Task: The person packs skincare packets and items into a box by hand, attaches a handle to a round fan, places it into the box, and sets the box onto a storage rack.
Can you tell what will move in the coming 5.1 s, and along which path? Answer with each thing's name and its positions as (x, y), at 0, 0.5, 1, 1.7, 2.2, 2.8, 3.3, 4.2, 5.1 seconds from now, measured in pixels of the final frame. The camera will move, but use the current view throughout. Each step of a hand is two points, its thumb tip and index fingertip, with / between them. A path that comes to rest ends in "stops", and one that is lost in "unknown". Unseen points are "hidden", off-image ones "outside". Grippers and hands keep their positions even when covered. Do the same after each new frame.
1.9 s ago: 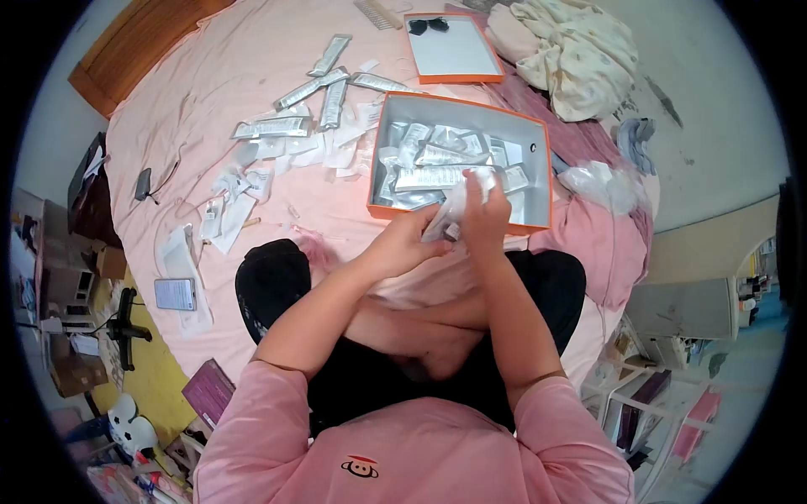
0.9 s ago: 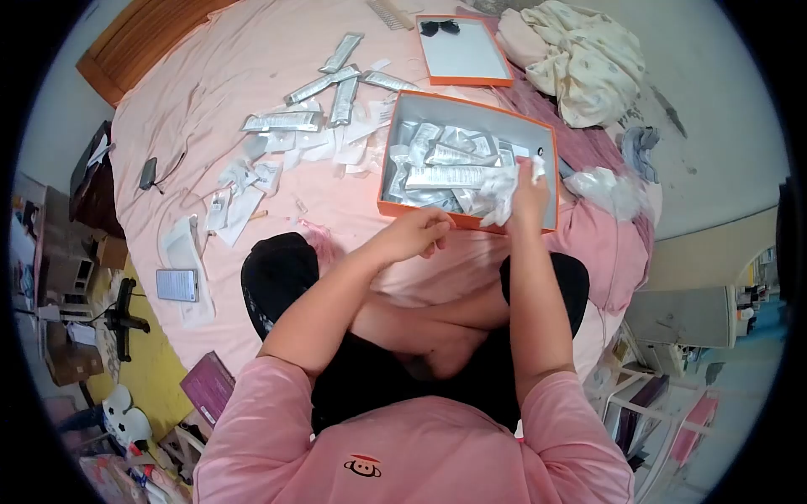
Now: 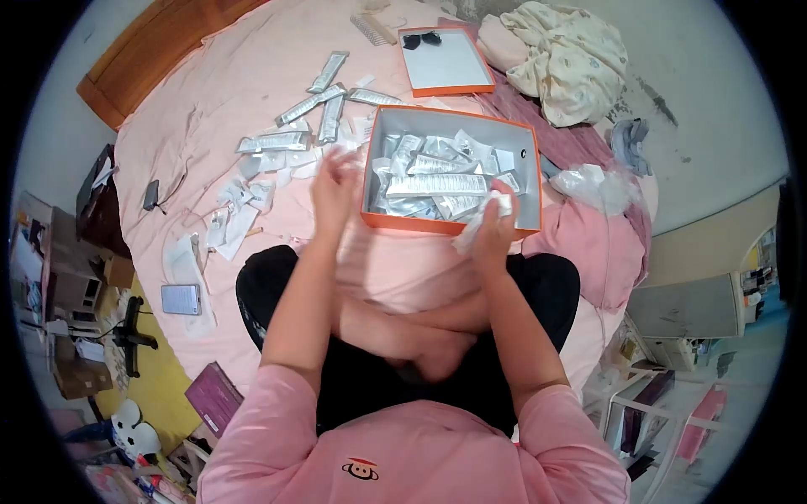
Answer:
crumpled white tissue: (496, 207) (478, 204) (478, 197) (478, 197) (476, 197) (475, 197) (476, 204) (463, 244) (415, 223)
white translucent sachet: hidden hidden hidden hidden hidden hidden (314, 171) (418, 246) (419, 218)
white translucent sachet: hidden hidden hidden hidden hidden hidden (333, 213) (412, 294) (417, 302)
left hand: (351, 172)/(338, 148) (452, 234)/(461, 217) (398, 201)/(401, 194) (330, 176)/(309, 176) (359, 185)/(360, 151) (329, 193)/(332, 188) (312, 197)/(298, 148) (401, 291)/(389, 271) (423, 241)/(415, 193)
right hand: (493, 199)/(493, 187) (463, 200)/(460, 192) (480, 204)/(482, 188) (479, 204)/(483, 188) (478, 205)/(482, 186) (479, 204)/(482, 186) (479, 210)/(483, 192) (445, 245)/(458, 233) (426, 224)/(416, 198)

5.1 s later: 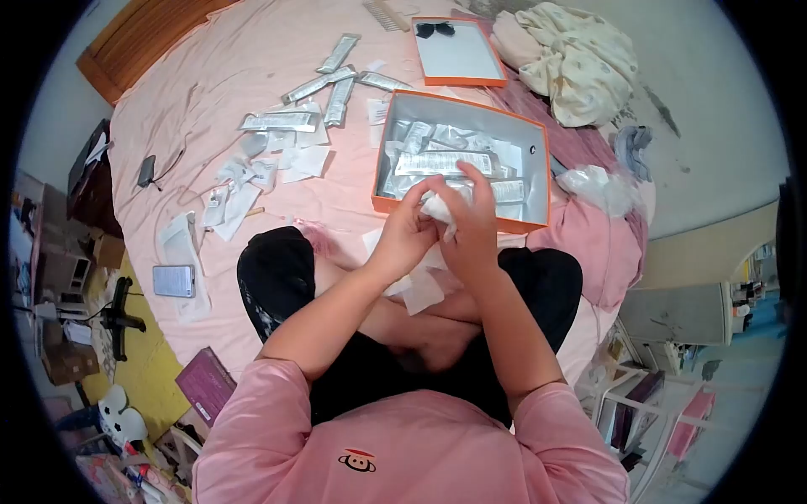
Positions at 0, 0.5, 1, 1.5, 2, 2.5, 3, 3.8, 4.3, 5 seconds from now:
crumpled white tissue: (439, 209) (506, 197) (472, 193) (505, 194) (471, 226) (479, 239) (535, 239) (492, 198) (469, 247) (534, 215)
white translucent sachet: (435, 205) (438, 224) (437, 241) (456, 203) (511, 162) (511, 162) (511, 162) (511, 162) (511, 162) hidden
white translucent sachet: (378, 242) (378, 242) (378, 242) (378, 242) (378, 242) (403, 271) (419, 250) (462, 234) (451, 226) (508, 170)
left hand: (441, 229)/(436, 179) (435, 212)/(431, 189) (455, 229)/(462, 241) (423, 197)/(429, 198) (392, 244)/(402, 235) (382, 268)/(393, 251) (411, 242)/(407, 237) (465, 252)/(462, 226) (446, 222)/(461, 224) (422, 288)/(434, 272)
right hand: (449, 211)/(443, 184) (510, 180)/(491, 179) (460, 187)/(455, 181) (497, 190)/(500, 177) (468, 231)/(465, 213) (485, 247)/(481, 232) (529, 228)/(525, 224) (480, 194)/(485, 188) (455, 239)/(459, 219) (537, 195)/(533, 191)

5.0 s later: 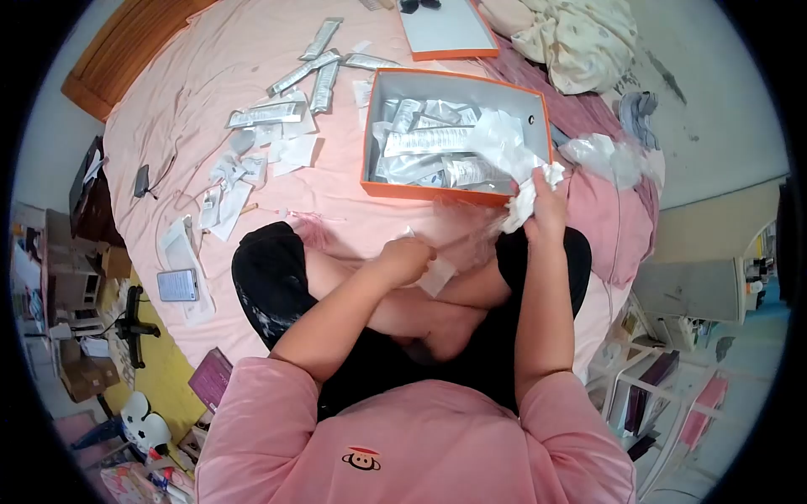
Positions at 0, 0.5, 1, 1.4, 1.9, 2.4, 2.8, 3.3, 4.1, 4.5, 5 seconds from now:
orange shoebox: (456, 137) (456, 137) (456, 137) (456, 137) (456, 137) (456, 137) (456, 137) (454, 136) (455, 135) (446, 148) (417, 170)
crumpled white tissue: (535, 190) (550, 201) (474, 191) (461, 200) (396, 241) (373, 282) (478, 186) (473, 193) (470, 194) (468, 207) (436, 229)
white translucent sachet: (434, 275) (430, 252) (448, 249) (436, 240) (415, 224) (392, 207) (458, 139) (505, 139) stops
bunch of white sachets: (293, 154) (293, 154) (293, 154) (293, 154) (293, 154) (293, 154) (293, 154) (293, 154) (310, 124) (311, 121) (307, 113)
left hand: (421, 273)/(432, 256) (435, 246)/(436, 225) (450, 223)/(458, 231) (440, 202)/(452, 199) (432, 200)/(458, 208) (394, 177)/(416, 174) (385, 162)/(398, 156) (354, 114)/(344, 103) (303, 152)/(295, 144) (323, 161)/(312, 129) (319, 142)/(311, 121)
right hand: (537, 169)/(532, 164) (546, 183)/(545, 170) (471, 198)/(470, 175) (446, 200)/(449, 172) (394, 233)/(386, 196) (376, 270)/(362, 250) (467, 184)/(465, 165) (474, 199)/(471, 179) (474, 202)/(467, 178) (469, 213)/(463, 197) (438, 230)/(435, 217)

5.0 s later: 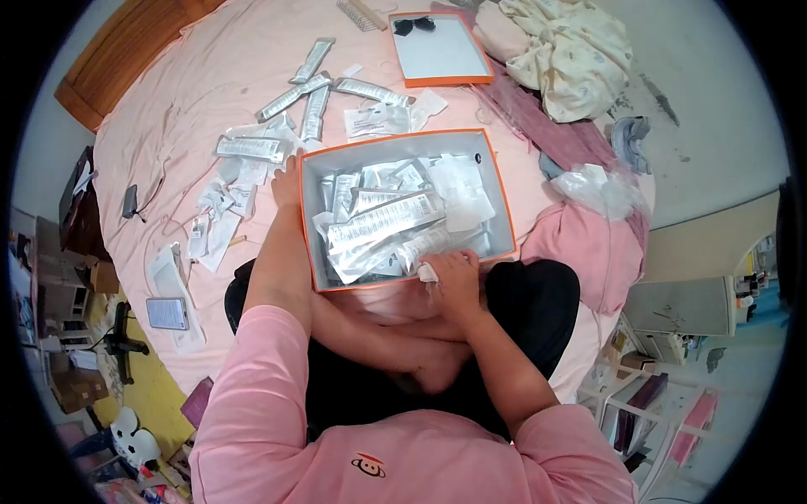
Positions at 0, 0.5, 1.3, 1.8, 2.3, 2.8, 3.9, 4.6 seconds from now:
crumpled white tissue: (427, 273) (428, 266) (435, 230) (439, 225) (441, 247) (428, 267) (443, 233) (498, 209)
bunch of white sachets: (296, 144) (244, 117) (390, 212) (361, 198) (404, 203) (420, 207) (379, 203) (393, 203)
left hand: (308, 174)/(301, 152) (240, 126)/(236, 126) (408, 234)/(409, 216) (383, 216)/(381, 200) (402, 220)/(416, 222) (417, 240)/(424, 223) (400, 227)/(404, 213) (380, 217)/(392, 204)
right hand: (430, 274)/(426, 262) (434, 273)/(427, 254) (417, 223)/(429, 187) (425, 220)/(421, 210) (444, 259)/(436, 229) (423, 252)/(421, 231) (438, 219)/(431, 191) (484, 194)/(472, 187)

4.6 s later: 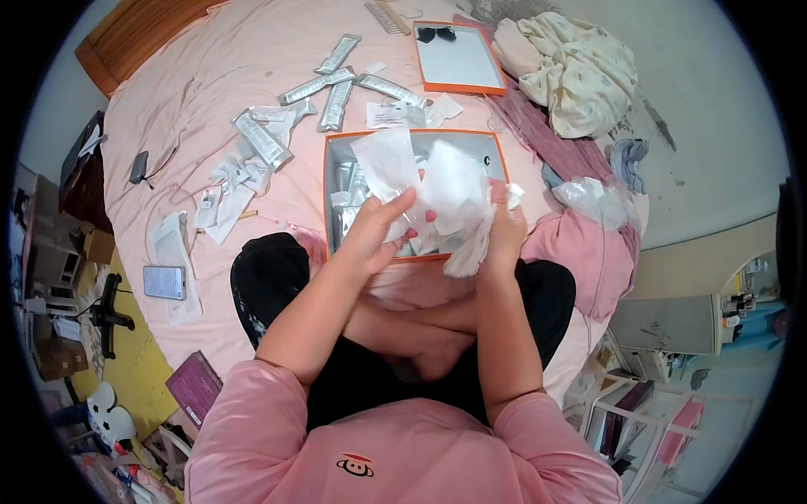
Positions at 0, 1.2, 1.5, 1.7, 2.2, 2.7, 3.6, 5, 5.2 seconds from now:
crumpled white tissue: (511, 198) (479, 221) (457, 212) (493, 198) (527, 198) (449, 196) (424, 274) (496, 203) (488, 209)
bunch of white sachets: (422, 179) (433, 176) (451, 202) (454, 228) (393, 177) (436, 197) (447, 229) (448, 199) (457, 194)
left hand: (409, 190)/(418, 183) (436, 213)/(439, 205) (446, 240)/(451, 224) (449, 246)/(453, 232) (375, 164)/(415, 171) (434, 211)/(452, 222) (430, 216)/(450, 214) (391, 178)/(384, 164) (399, 181)/(391, 166)
right hand: (499, 182)/(488, 178) (456, 213)/(459, 191) (454, 202)/(452, 172) (479, 191)/(485, 170) (521, 185)/(522, 174) (442, 184)/(441, 165) (417, 264)/(412, 247) (492, 191)/(493, 186) (478, 205)/(478, 199)

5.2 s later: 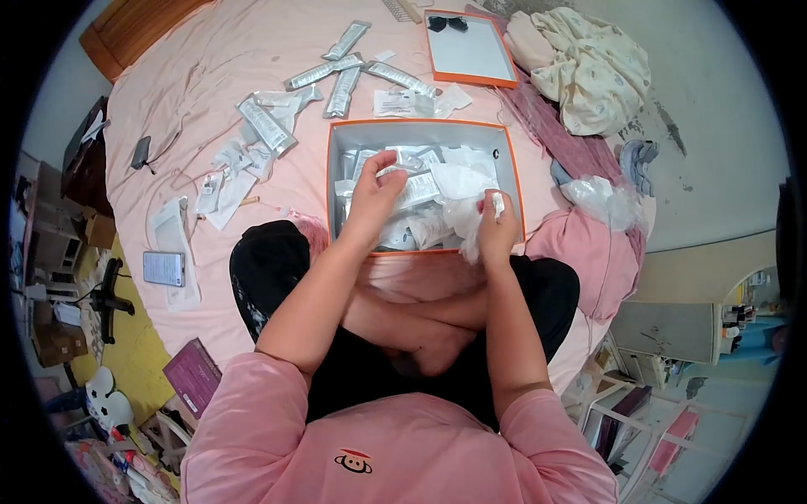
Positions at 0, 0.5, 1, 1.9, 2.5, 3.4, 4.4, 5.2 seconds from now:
crumpled white tissue: (496, 204) (459, 217) (458, 218) (461, 209) (513, 210) (503, 178) (509, 244) (465, 242)
wide silver foil pouch: (403, 103) (403, 103) (420, 105) (413, 50) (447, 158) (453, 203) (460, 213) (452, 232)
left hand: (405, 172)/(397, 155) (397, 108)/(382, 87) (405, 123)/(412, 90) (393, 55)/(388, 46) (432, 168)/(420, 147) (437, 220)/(436, 200) (437, 229)/(447, 209) (434, 244)/(444, 228)
right hand: (485, 199)/(485, 193) (460, 223)/(463, 215) (457, 224)/(461, 212) (460, 218)/(465, 205) (498, 202)/(500, 195) (479, 169)/(483, 170) (485, 254)/(484, 229) (473, 216)/(473, 191)

